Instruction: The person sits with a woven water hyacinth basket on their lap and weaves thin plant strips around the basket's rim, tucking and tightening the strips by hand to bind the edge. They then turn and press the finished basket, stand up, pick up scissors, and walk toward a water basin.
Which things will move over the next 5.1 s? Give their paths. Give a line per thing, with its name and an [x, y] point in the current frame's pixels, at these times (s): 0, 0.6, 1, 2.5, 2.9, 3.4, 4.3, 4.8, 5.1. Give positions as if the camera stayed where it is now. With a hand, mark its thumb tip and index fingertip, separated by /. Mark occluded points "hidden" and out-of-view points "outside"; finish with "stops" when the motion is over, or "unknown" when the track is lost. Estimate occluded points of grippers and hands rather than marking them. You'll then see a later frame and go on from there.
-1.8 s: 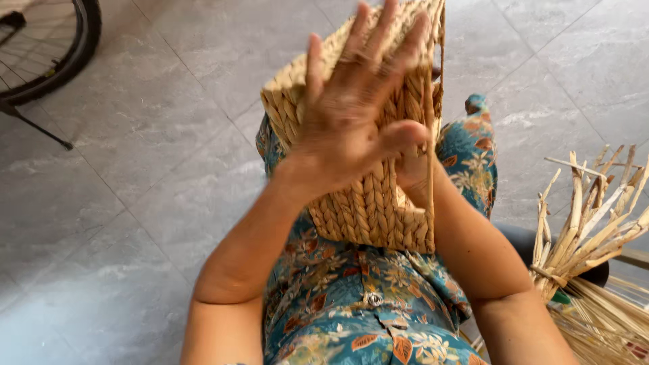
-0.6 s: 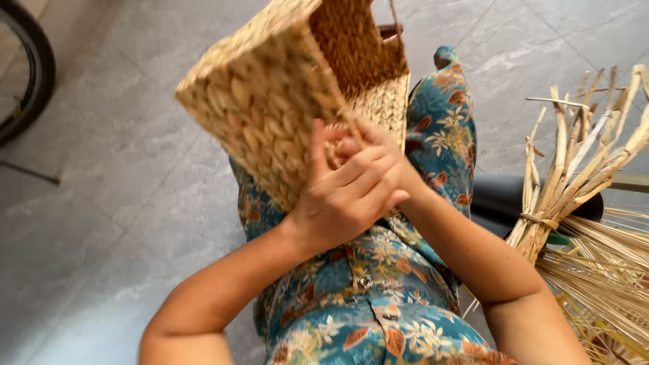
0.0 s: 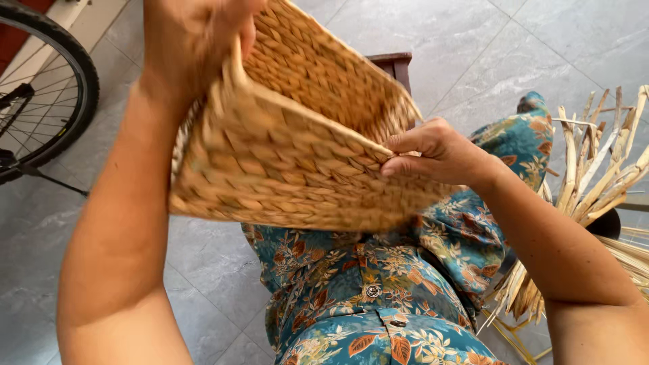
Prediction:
woven water hyacinth basket: [299, 127] [324, 118] [344, 114] [338, 119] [332, 116] [313, 119] [350, 137] [370, 114] [366, 121]
left hand: [258, 15]/[236, 36] [241, 58]/[203, 21] [266, 54]/[232, 20] [438, 189]/[406, 117] [386, 141]/[357, 91] [282, 93]/[225, 29] [240, 108]/[196, 40] [359, 190]/[360, 157] [361, 209]/[351, 203]
right hand: [388, 170]/[387, 163] [379, 99]/[370, 97] [415, 56]/[373, 66] [417, 117]/[362, 113] [424, 115]/[368, 105] [322, 201]/[313, 159] [470, 171]/[469, 142] [460, 169]/[468, 134] [452, 169]/[461, 139]

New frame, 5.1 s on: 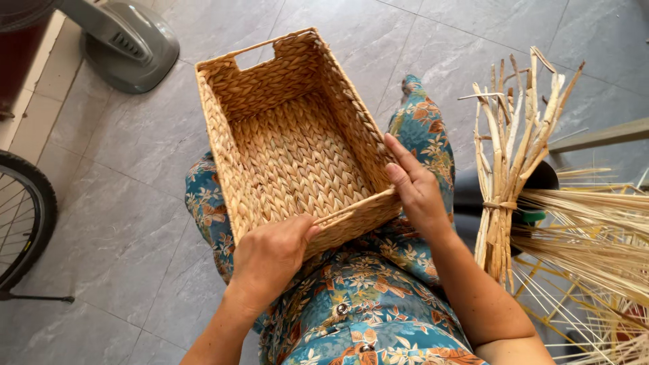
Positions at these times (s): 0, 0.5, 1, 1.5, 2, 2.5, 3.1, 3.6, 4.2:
woven water hyacinth basket: [296, 147] [285, 155] [280, 153] [271, 155] [274, 154] [281, 154] [278, 153] [278, 152] [273, 151]
tied bundle of dried hyacinth stalks: [507, 172] [507, 172] [507, 172] [507, 172] [507, 172] [534, 185] [534, 194] [532, 172] [512, 138]
left hand: [317, 230]/[306, 228] [299, 220]/[295, 213] [273, 224]/[271, 218] [263, 221]/[261, 214] [272, 223]/[269, 212] [286, 221]/[280, 210] [280, 221]/[276, 206] [281, 215]/[277, 200] [276, 214]/[271, 200]
right hand: [390, 167]/[390, 136] [362, 181]/[374, 147] [354, 211]/[372, 168] [447, 196]/[455, 174] [480, 220]/[523, 213] [509, 221]/[564, 184] [493, 208]/[524, 206] [501, 182]/[530, 178] [548, 163]/[544, 136]

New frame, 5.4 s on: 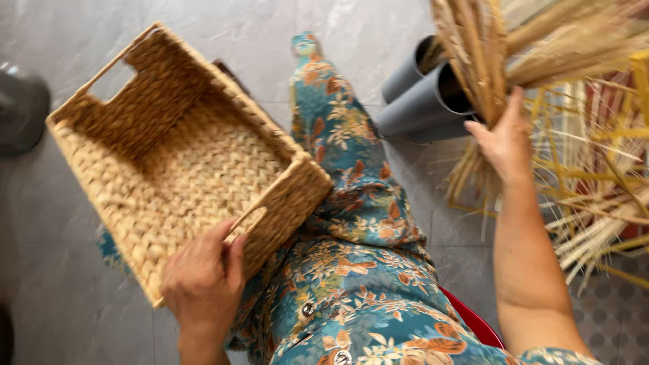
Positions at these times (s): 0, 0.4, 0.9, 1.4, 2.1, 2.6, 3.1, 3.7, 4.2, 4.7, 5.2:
woven water hyacinth basket: [188, 162] [199, 154] [206, 162] [204, 166] [209, 153] [134, 135] [126, 122] [140, 137] outside outside outside
tied bundle of dried hyacinth stalks: [485, 86] [498, 49] stops
left hand: [241, 236]/[231, 221] [250, 223]/[247, 214] [257, 225]/[251, 211] [196, 247]/[189, 224] [249, 245]/[249, 222] [71, 193]/[72, 165] [31, 118]/[49, 94] [77, 94]/[101, 97] outside outside outside
right hand: [468, 120]/[525, 77] [426, 133]/[424, 101] [295, 132]/[279, 99] [300, 141]/[283, 106] [279, 85]/[267, 90] [249, 100]/[245, 101] [211, 75]/[218, 94] [199, 57]/[197, 102] outside outside outside

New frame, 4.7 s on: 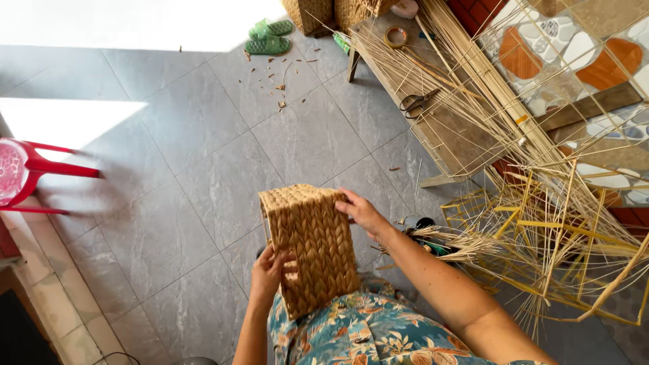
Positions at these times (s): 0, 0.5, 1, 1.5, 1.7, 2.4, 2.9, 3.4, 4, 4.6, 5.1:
woven water hyacinth basket: [309, 248] [282, 169] [270, 101] [287, 49] [292, 33] [306, 25] [311, 41] [311, 41] [311, 41] hidden hidden
dark metal scissors: [418, 103] [418, 103] [418, 103] [418, 103] [418, 103] [418, 103] [418, 103] [416, 106] [369, 97] [382, 133] [291, 243]
left hand: [286, 248]/[290, 241] [251, 156]/[252, 148] [256, 90]/[256, 77] [286, 31]/[280, 20] [296, 14]/[290, 4] [348, 9]/[345, 20] [328, 82]/[330, 89] [327, 101]/[327, 107] [373, 71]/[374, 97] [405, 140]/[400, 152] [321, 220]/[320, 225]
right hand: [330, 198]/[331, 183] [334, 149]/[327, 147] [375, 133]/[367, 133] [381, 118]/[376, 121] [380, 106]/[375, 111] [379, 99]/[376, 104] [396, 97]/[402, 102] [404, 92]/[408, 97] [366, 93]/[354, 97] [361, 128]/[370, 139] [290, 230]/[298, 251]

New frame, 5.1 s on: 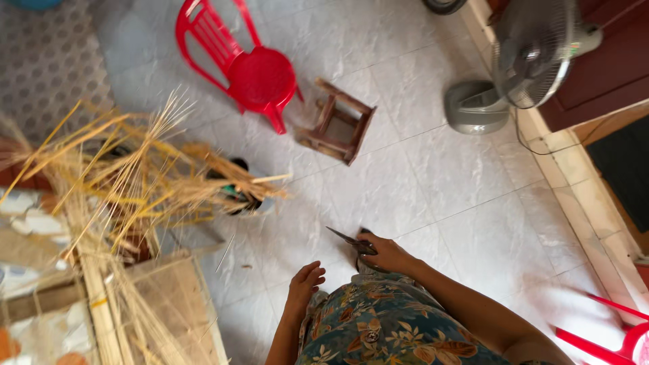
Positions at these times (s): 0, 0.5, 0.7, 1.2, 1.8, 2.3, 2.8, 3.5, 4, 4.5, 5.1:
dark metal scissors: [355, 243] [412, 174] [411, 154] [451, 91] [507, 77] [513, 83] [501, 88] [491, 70] [449, 21] outside outside
gray pedestal fan: [522, 61] [522, 61] [522, 61] [522, 61] [487, 100] [483, 111] [502, 112] [523, 86] outside hidden hidden
left hand: [321, 261]/[324, 254] [366, 183]/[366, 182] [389, 155]/[389, 158] [464, 64]/[470, 79] [519, 55]/[517, 67] [524, 65]/[515, 77] [509, 71]/[500, 83] [500, 50]/[492, 63] outside/[452, 5] outside outside
right hand: [354, 258]/[350, 234] [408, 184]/[410, 172] [412, 161]/[413, 147] [472, 109]/[478, 91] [609, 23]/[607, 31] [575, 25]/[575, 40] [574, 35]/[566, 52] [585, 27]/[586, 42] outside outside outside

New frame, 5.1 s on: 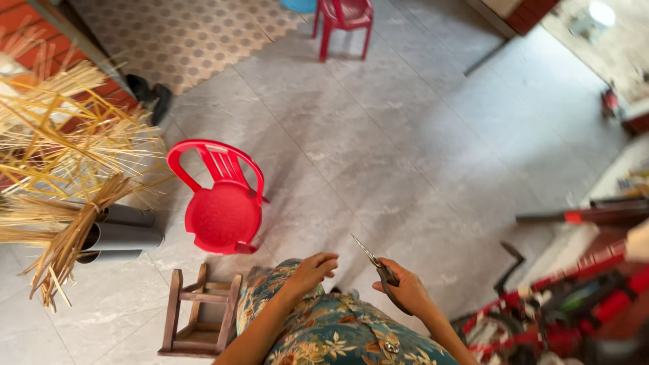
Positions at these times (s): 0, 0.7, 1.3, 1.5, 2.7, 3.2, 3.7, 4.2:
dark metal scissors: [383, 270] [269, 125] [264, 46] [255, 17] outside outside outside outside
left hand: [338, 260]/[340, 255] [415, 106]/[416, 114] outside outside outside outside outside outside
right hand: [370, 284]/[377, 258] [285, 140]/[276, 130] [284, 39]/[270, 36] [269, 13]/[256, 10] outside outside outside outside

